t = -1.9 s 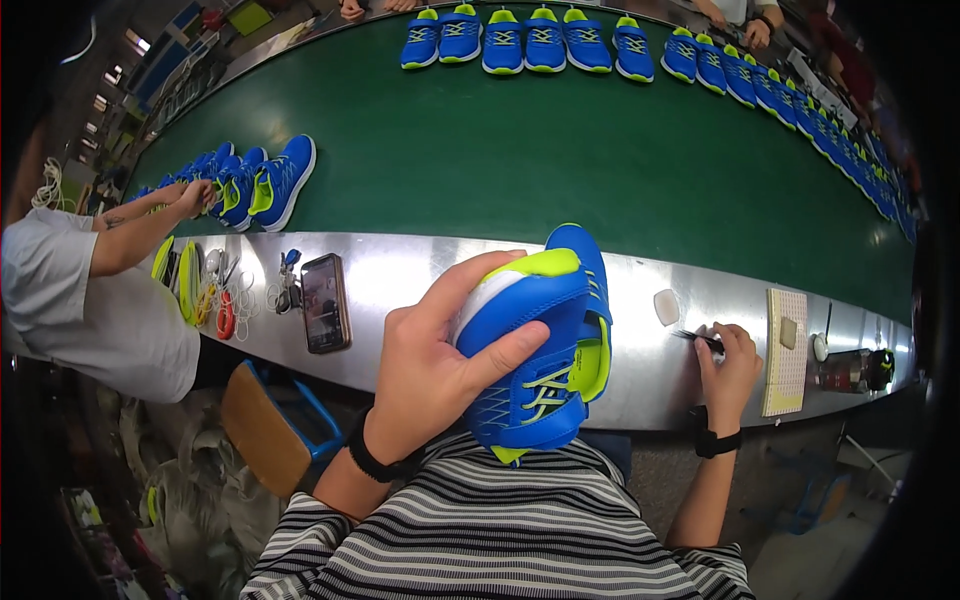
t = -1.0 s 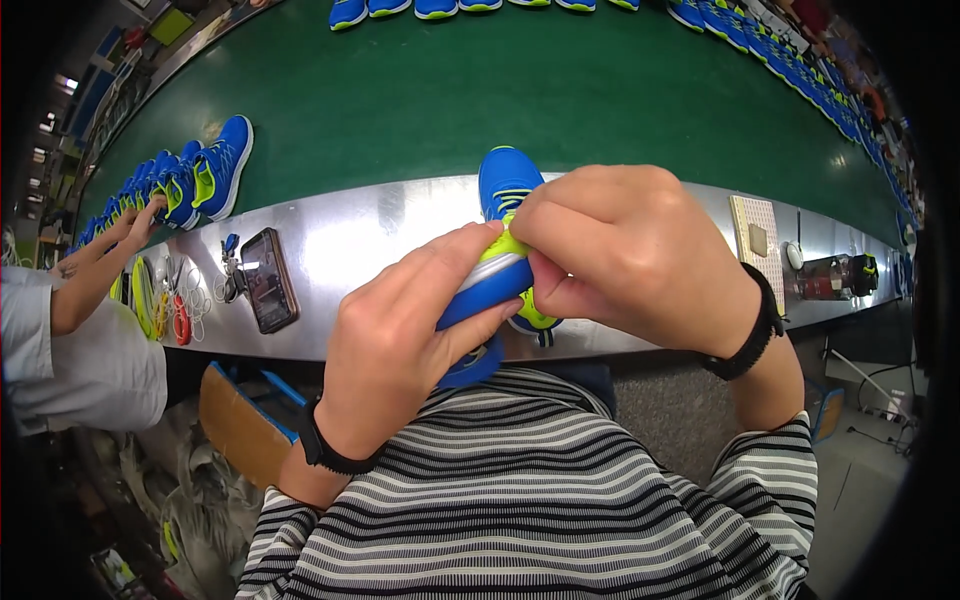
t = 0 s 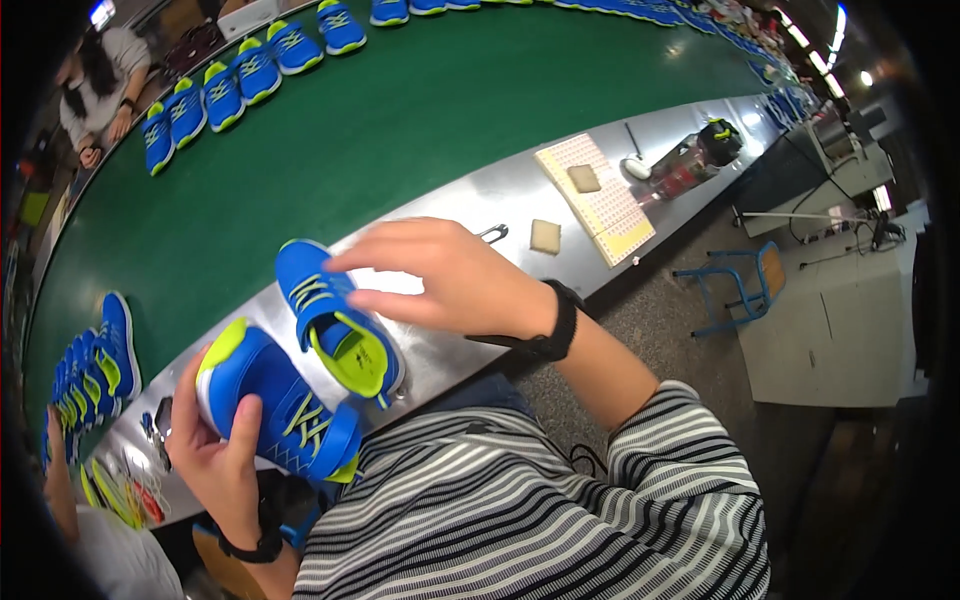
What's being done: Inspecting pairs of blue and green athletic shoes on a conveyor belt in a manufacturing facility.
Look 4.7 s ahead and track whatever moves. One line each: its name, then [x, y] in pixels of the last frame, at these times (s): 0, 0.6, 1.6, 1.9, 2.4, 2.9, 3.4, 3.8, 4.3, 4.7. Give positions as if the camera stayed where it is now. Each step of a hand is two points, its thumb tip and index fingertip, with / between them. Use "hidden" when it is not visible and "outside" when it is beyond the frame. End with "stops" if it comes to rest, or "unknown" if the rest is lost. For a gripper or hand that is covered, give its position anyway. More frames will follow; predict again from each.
blue and green athletic shoe: [278, 402] [344, 385] [291, 377] [376, 336] [364, 322] [335, 343] [331, 345] [334, 340] [312, 354] [312, 360]
blue and green athletic shoe: [338, 319] [338, 319] [338, 319] [338, 319] [338, 319] [338, 319] [338, 319] [338, 319] [338, 319] [360, 287]
left hand: [257, 397]/[211, 347] [276, 375]/[233, 310] [280, 355]/[232, 315] [332, 329]/[274, 277] [307, 330]/[242, 288] [295, 340]/[232, 303] [288, 342]/[225, 308] [295, 335]/[231, 302] [276, 342]/[228, 311] [244, 331]/[262, 316]
right hand: [375, 298]/[354, 270] [517, 274]/[512, 259] [643, 239]/[645, 243] [663, 228]/[666, 229] [666, 225]/[667, 224] [658, 233]/[661, 229] [655, 229]/[659, 227] [355, 305]/[339, 295] [308, 369]/[290, 332] [349, 388]/[383, 351]

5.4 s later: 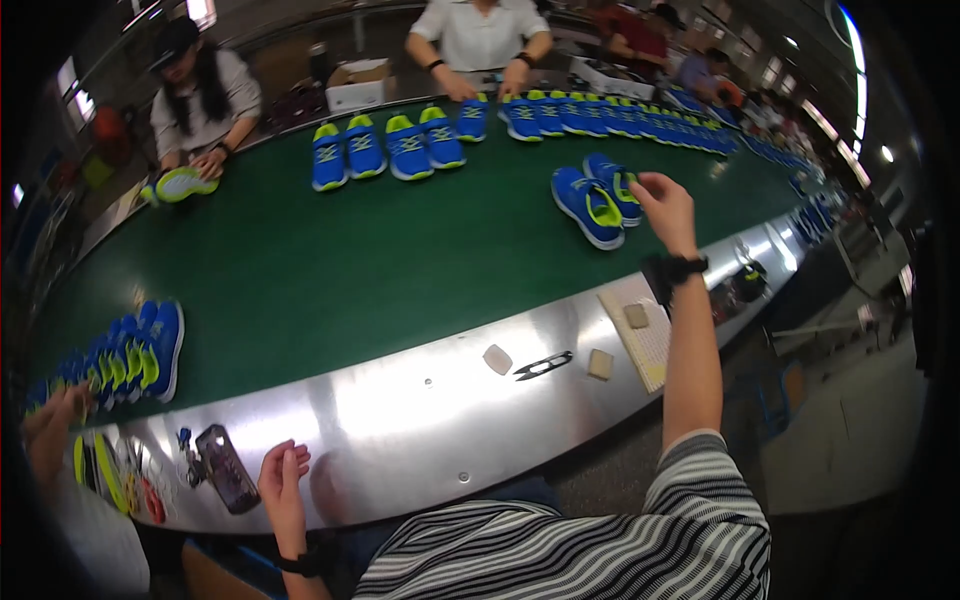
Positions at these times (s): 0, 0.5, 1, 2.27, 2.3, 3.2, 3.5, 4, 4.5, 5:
blue and green athletic shoe: [144, 354] [143, 352] [153, 350] [325, 427] [319, 425] [336, 421] [325, 416] [269, 290] [271, 192] [271, 192]
blue and green athletic shoe: [165, 351] [169, 349] [192, 336] [421, 391] [420, 391] [390, 393] [377, 392] [237, 288] [245, 199] [245, 199]
left hand: [288, 451]/[293, 442] [167, 363]/[151, 357] [179, 354]/[171, 353] [341, 494]/[306, 458] [339, 491]/[298, 464] [342, 468]/[310, 437] [360, 457]/[376, 439] [243, 258]/[230, 263] [215, 217]/[211, 215] [165, 213]/[180, 206]
right hand: [631, 187]/[641, 180] [493, 476]/[482, 447] [469, 461]/[464, 437] [451, 458]/[446, 403] [453, 456]/[449, 405] [399, 421]/[408, 375] [400, 404]/[399, 379] [390, 383]/[384, 367] [381, 394]/[377, 379] [256, 545]/[236, 532]

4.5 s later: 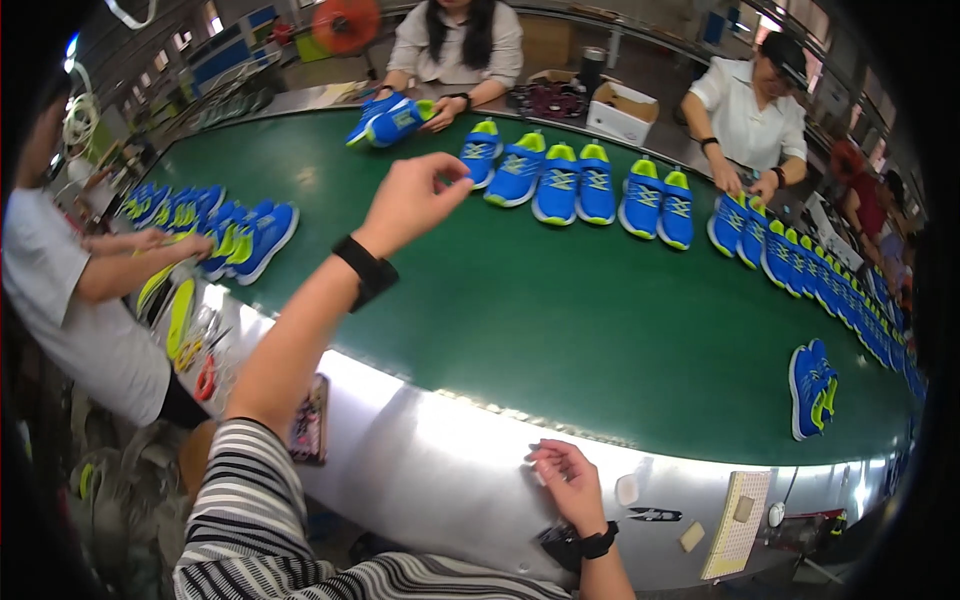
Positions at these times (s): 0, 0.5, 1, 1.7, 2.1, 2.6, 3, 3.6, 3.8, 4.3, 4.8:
blue and green athletic shoe: [240, 240] [240, 240] [240, 240] [240, 240] [252, 238] [245, 268] [431, 462] [423, 446] [404, 449] [398, 432] [409, 417]
blue and green athletic shoe: [266, 242] [266, 242] [266, 242] [266, 242] [282, 242] [289, 267] [502, 468] [506, 464] [506, 459] [499, 450] [472, 425]
left hand: [469, 184]/[460, 176] [428, 157]/[448, 156] [417, 204]/[437, 203] [346, 273]/[355, 265] [272, 279]/[263, 251] [277, 307]/[265, 274] [391, 500]/[385, 456] [385, 498]/[403, 453] [371, 499]/[351, 451] [363, 488]/[338, 440] [376, 457]/[362, 418]
right hand: [539, 464]/[541, 445] [312, 527]/[294, 498] [297, 543]/[288, 538] [340, 544]/[341, 526] [516, 533]/[542, 501] [506, 522]/[528, 493] [492, 513]/[534, 478] [484, 518]/[507, 479] [483, 518]/[508, 484] [464, 525]/[505, 488] [452, 472]/[487, 436]

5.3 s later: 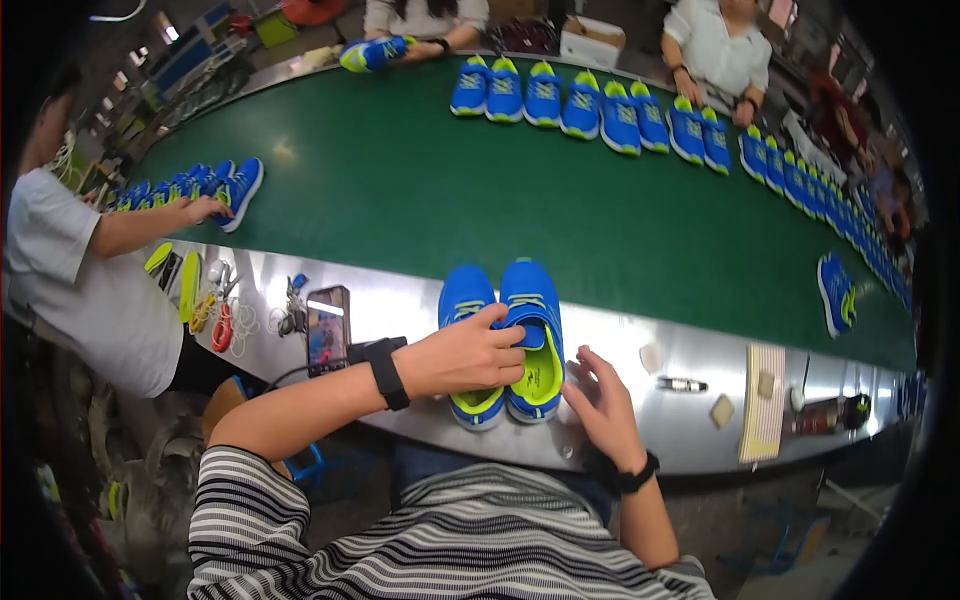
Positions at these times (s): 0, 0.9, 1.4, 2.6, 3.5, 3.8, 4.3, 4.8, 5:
blue and green athletic shoe: [471, 342] [455, 100] stops
blue and green athletic shoe: [531, 337] [423, 89] stops
left hand: [500, 372]/[506, 370] [397, 19]/[390, 18] [485, 239]/[493, 244] [474, 241]/[478, 235] [499, 253]/[500, 248] [513, 253]/[514, 253] [345, 181]/[336, 166] [262, 227]/[242, 177] [277, 206]/[256, 167]
right hand: [563, 391]/[583, 351] [548, 389]/[561, 352] [511, 256]/[505, 243] [486, 244]/[493, 229] [504, 250]/[509, 237] [517, 249]/[517, 236] [514, 245]/[516, 233] [498, 254]/[501, 240] [487, 250]/[490, 236]

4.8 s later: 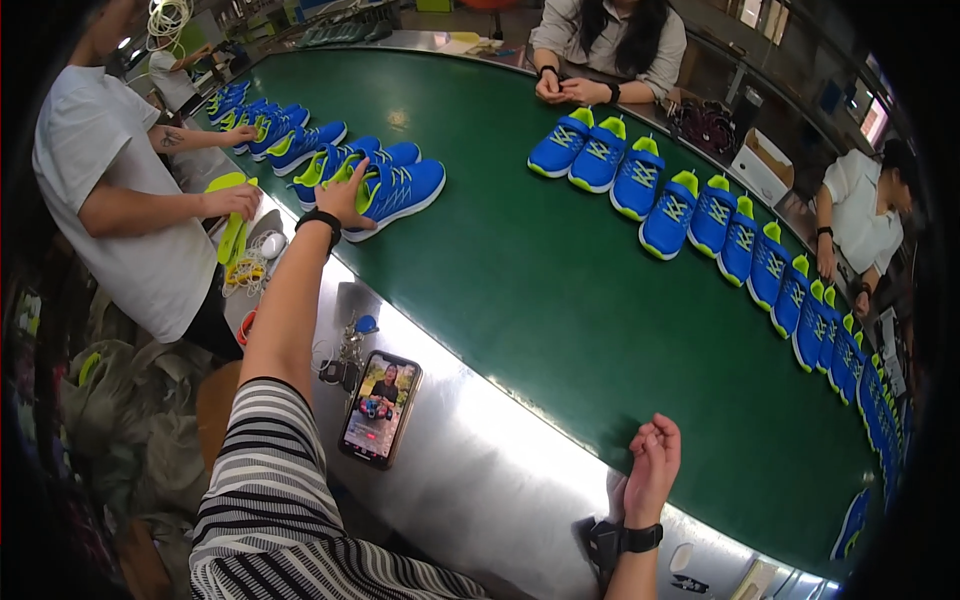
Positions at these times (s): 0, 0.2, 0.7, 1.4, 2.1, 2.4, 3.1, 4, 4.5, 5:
blue and green athletic shoe: [375, 168] [375, 191] [558, 513] [521, 521] [512, 554] [520, 545] [529, 516] [530, 168] stops
blue and green athletic shoe: [399, 195] [413, 211] [602, 555] [594, 552] [604, 582] [589, 560] [583, 530] [497, 142] stops
left hand: [371, 231]/[368, 158] [407, 231]/[397, 162] [500, 544]/[498, 491] [454, 557]/[488, 499] [458, 563]/[455, 545] [500, 535]/[498, 478] [522, 540]/[545, 543] [558, 9]/[541, 1] [684, 178]/[683, 179] [671, 252]/[665, 246]
right hand: [650, 435]/[656, 415] [643, 427]/[649, 407] [584, 563]/[648, 535] [562, 585]/[596, 539] outside/[617, 588] [605, 574]/[642, 518] [597, 545]/[623, 516] [587, 533]/[596, 521] [452, 520]/[451, 489] [322, 537]/[312, 528]

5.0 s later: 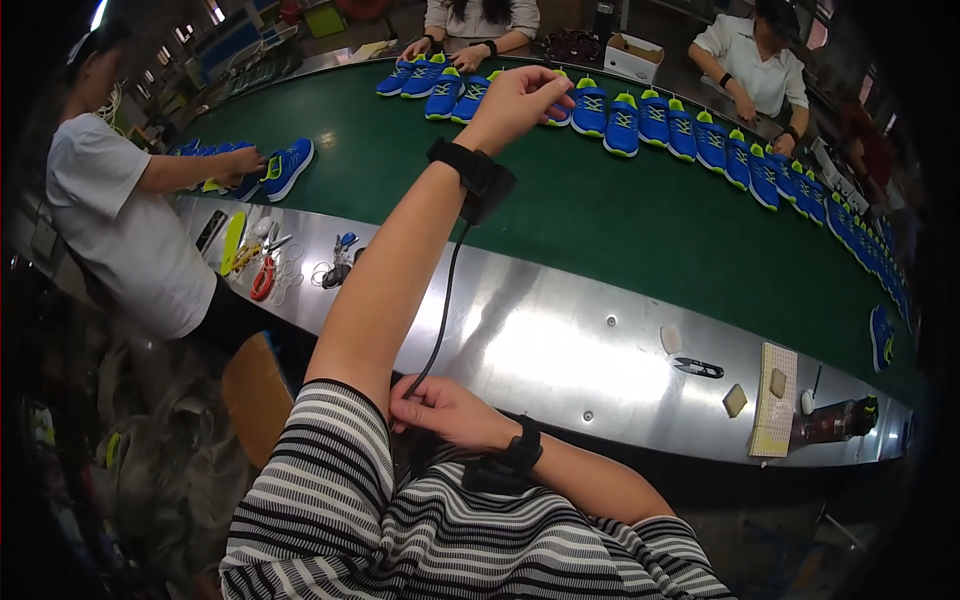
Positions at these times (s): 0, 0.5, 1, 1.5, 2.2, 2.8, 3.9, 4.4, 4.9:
left hand: [568, 84]/[569, 91] [548, 87]/[544, 96] [545, 156]/[539, 142] [371, 534]/[388, 521] outside [306, 561]/[327, 556] [427, 442]/[441, 455] [430, 443]/[434, 458] [417, 464]/[395, 473]
right hand: [392, 406]/[380, 412] [384, 326]/[372, 351] [356, 387]/[351, 401] [632, 484]/[635, 487] outside outside [617, 512]/[613, 504] [588, 520]/[590, 514] [601, 493]/[603, 480]

